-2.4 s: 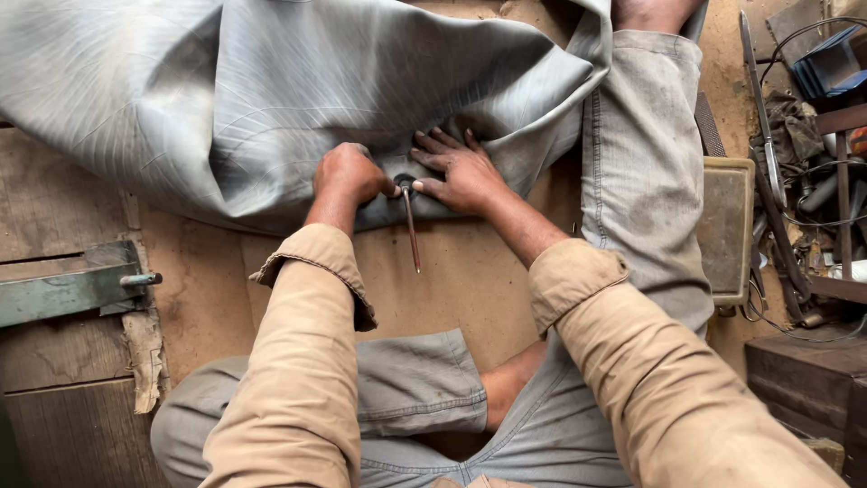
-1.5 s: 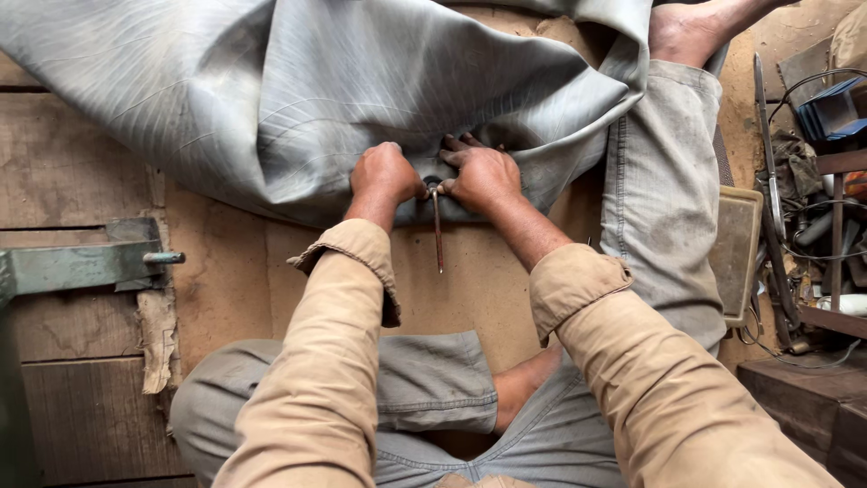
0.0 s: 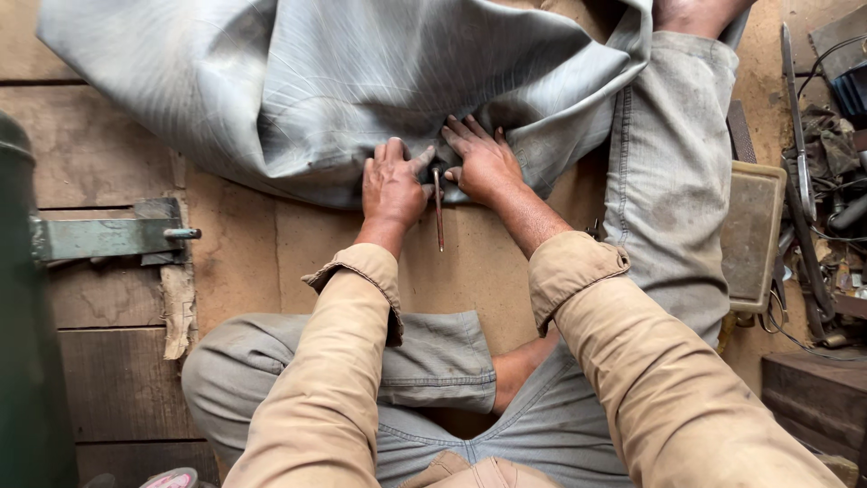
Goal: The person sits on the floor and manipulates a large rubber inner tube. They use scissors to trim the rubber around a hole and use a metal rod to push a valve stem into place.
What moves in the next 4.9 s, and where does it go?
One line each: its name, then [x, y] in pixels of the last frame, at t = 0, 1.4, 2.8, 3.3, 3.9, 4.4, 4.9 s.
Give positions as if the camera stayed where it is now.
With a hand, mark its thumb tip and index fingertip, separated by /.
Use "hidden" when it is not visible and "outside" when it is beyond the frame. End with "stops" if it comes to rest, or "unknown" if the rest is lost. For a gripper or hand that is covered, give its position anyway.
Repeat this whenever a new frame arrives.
large grey rubber inner tube: [352, 88] [398, 77] [369, 43] [368, 66] [367, 71] [363, 70] [358, 66]
long metal rod: [806, 190] hidden [628, 108] outside [476, 69] [429, 84] [423, 88]
left hand: [433, 189]/[433, 151] [431, 197]/[411, 138] [452, 199]/[432, 137] [454, 196]/[432, 132] [455, 199]/[433, 134] [456, 191]/[433, 134] [457, 190]/[432, 129]
right hand: [447, 176]/[444, 125] [790, 147]/[790, 137] [707, 152]/[693, 131] [723, 25]/[668, 34] outside outside/[473, 28] outside/[458, 31]

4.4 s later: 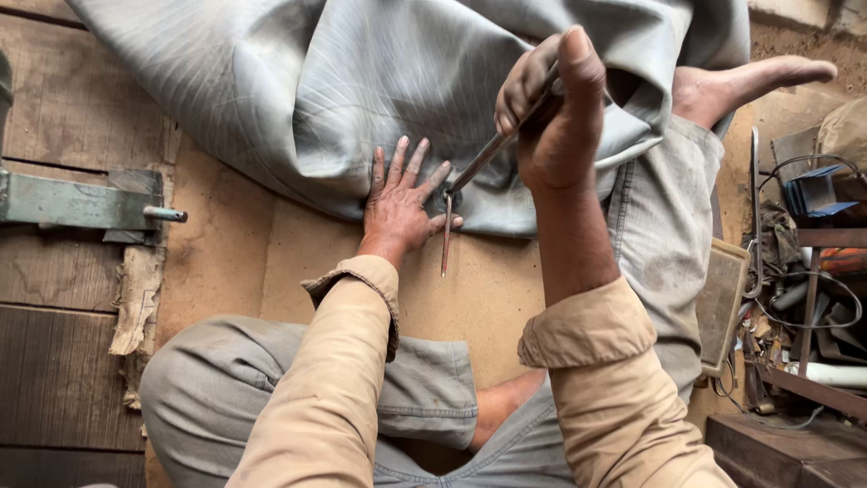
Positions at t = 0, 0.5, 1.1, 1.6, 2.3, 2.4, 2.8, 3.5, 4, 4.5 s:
large grey rubber inner tube: [393, 88] [389, 84] [393, 88] [395, 82] [399, 86] [403, 85] [395, 90] [397, 97] [394, 105] [389, 106]
long metal rod: [508, 133] [501, 135] [456, 150] [442, 159] [447, 167] [450, 171] [454, 181] [544, 169] [546, 178] [553, 186]
right hand: [584, 43]/[546, 85] [588, 29]/[532, 84] [506, 65]/[477, 121] [463, 112]/[450, 152] [420, 139]/[447, 177] [426, 148]/[456, 183] [446, 162]/[458, 193] [635, 111]/[582, 155] [668, 134]/[597, 174] [696, 155]/[620, 188]

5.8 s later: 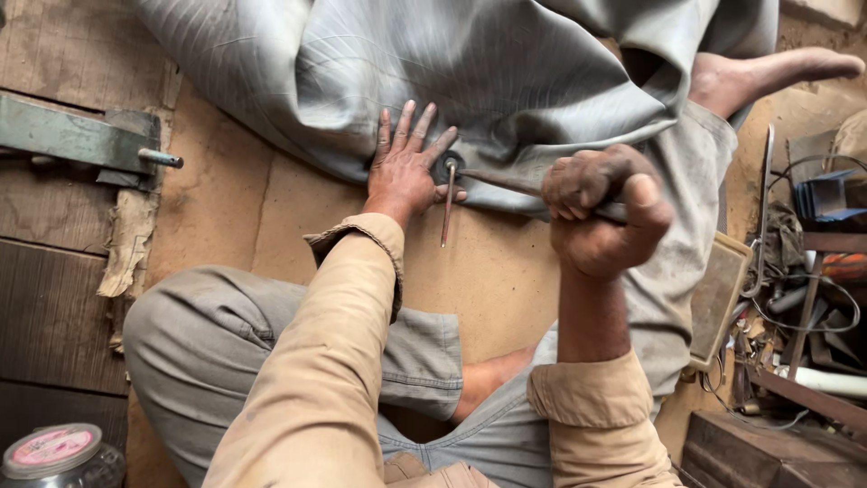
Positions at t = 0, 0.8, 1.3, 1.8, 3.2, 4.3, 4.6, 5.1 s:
large grey rubber inner tube: [413, 68] [433, 61] [430, 63] [427, 66] [394, 49] [442, 53] [384, 41] [418, 33]
long metal rod: [545, 194] [467, 165] [466, 165] [512, 129] [579, 175] [736, 330] [736, 348] [736, 348]
left hand: [468, 199]/[455, 126] [468, 195]/[457, 124] [468, 198]/[457, 126] [468, 198]/[454, 125] [459, 194]/[444, 121] [452, 190]/[434, 118] [455, 186]/[438, 113] [427, 208]/[412, 161]
right hand: [658, 181]/[597, 204] [503, 134]/[507, 177] [497, 122]/[497, 160] [602, 47]/[567, 100] [551, 155]/[525, 159] [736, 332]/[753, 325] [664, 260]/[679, 245] [519, 261]/[541, 221]

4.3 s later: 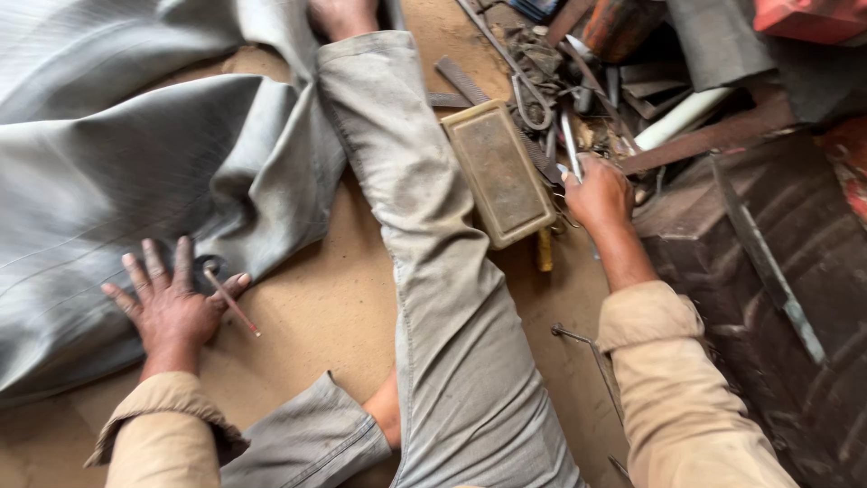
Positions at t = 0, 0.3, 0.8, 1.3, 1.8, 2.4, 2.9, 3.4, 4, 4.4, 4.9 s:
large grey rubber inner tube: [135, 190] [41, 242] [102, 245] stops
small round metal washer: hidden hidden hidden hidden hidden hidden hidden hidden [249, 411] [287, 314] [293, 241]
left hand: [249, 279]/[185, 238] [249, 274]/[180, 234] [251, 307]/[205, 283] outside outside outside outside outside [231, 423]/[244, 414] [271, 321]/[279, 322] [265, 279]/[270, 272]
right hand: [568, 175]/[577, 158] [416, 202]/[417, 181] [292, 315]/[277, 272] [272, 297]/[256, 281] [272, 323]/[267, 306] [280, 330]/[280, 314] [296, 328]/[297, 312] [309, 353]/[310, 336] [298, 337]/[289, 334] [293, 302]/[295, 302] [300, 240]/[301, 240]

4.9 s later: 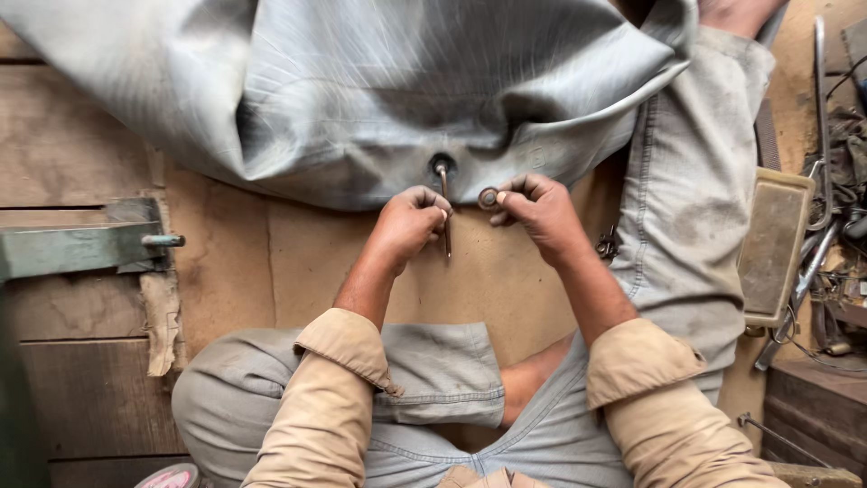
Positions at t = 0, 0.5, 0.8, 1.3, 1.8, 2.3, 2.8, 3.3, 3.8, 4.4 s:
large grey rubber inner tube: [366, 88] [366, 88] [366, 88] [366, 88] [344, 121] [342, 115] [352, 110] [364, 109] [367, 117] [366, 124]
small round metal washer: [489, 198] [462, 260] [450, 253] [437, 187] [433, 167] stops
left hand: [439, 215]/[446, 211] [429, 198]/[436, 194] [425, 197]/[433, 191] [406, 190]/[402, 184] [424, 170]/[394, 180] [426, 172]/[392, 164] [425, 168]/[395, 167] [426, 170]/[392, 165] [426, 170]/[392, 159] [424, 165]/[406, 183]
right hand: [497, 200]/[495, 200] [471, 255]/[472, 254] [460, 251]/[463, 248] [449, 190]/[454, 187] [441, 163]/[452, 156] [438, 166]/[455, 160] [442, 168]/[456, 160] [442, 166]/[458, 161] stops

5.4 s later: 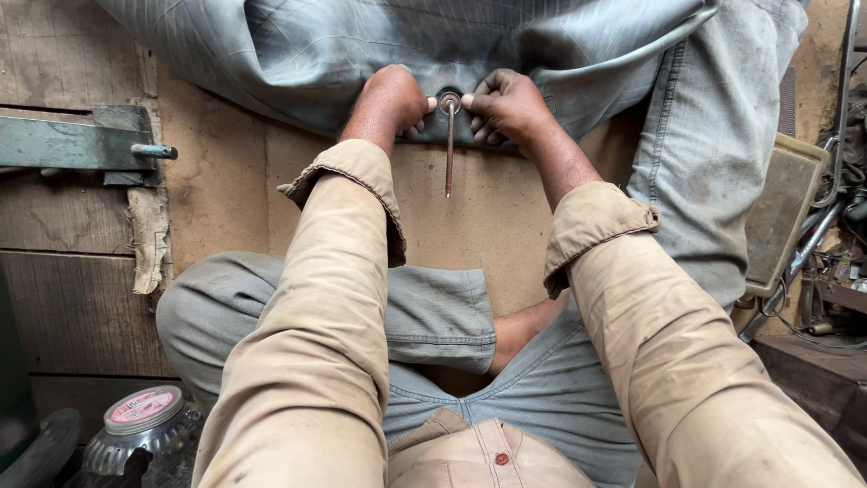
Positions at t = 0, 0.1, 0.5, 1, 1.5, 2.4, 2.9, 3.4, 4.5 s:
large grey rubber inner tube: [386, 41] [386, 40] [391, 37] [386, 34] [384, 25] [392, 27] [402, 24] [401, 27] [426, 50]
small round metal washer: [450, 102] [451, 101] [453, 103] [450, 103] [450, 102] [456, 100] [455, 104] [457, 128] [495, 200]
left hand: [436, 102]/[419, 122] [434, 101]/[416, 108] [447, 118]/[441, 101] [444, 117]/[438, 94] [444, 116]/[443, 83] [447, 113]/[448, 77] [447, 121]/[448, 82] [448, 115]/[448, 81] [446, 124]/[448, 82]
right hand: [467, 96]/[477, 98] [476, 97]/[481, 94] [472, 102]/[478, 93] [466, 104]/[476, 100] [468, 100]/[472, 102] [466, 113]/[461, 79] [460, 111]/[458, 92] [457, 129]/[452, 126] [515, 207]/[517, 185]

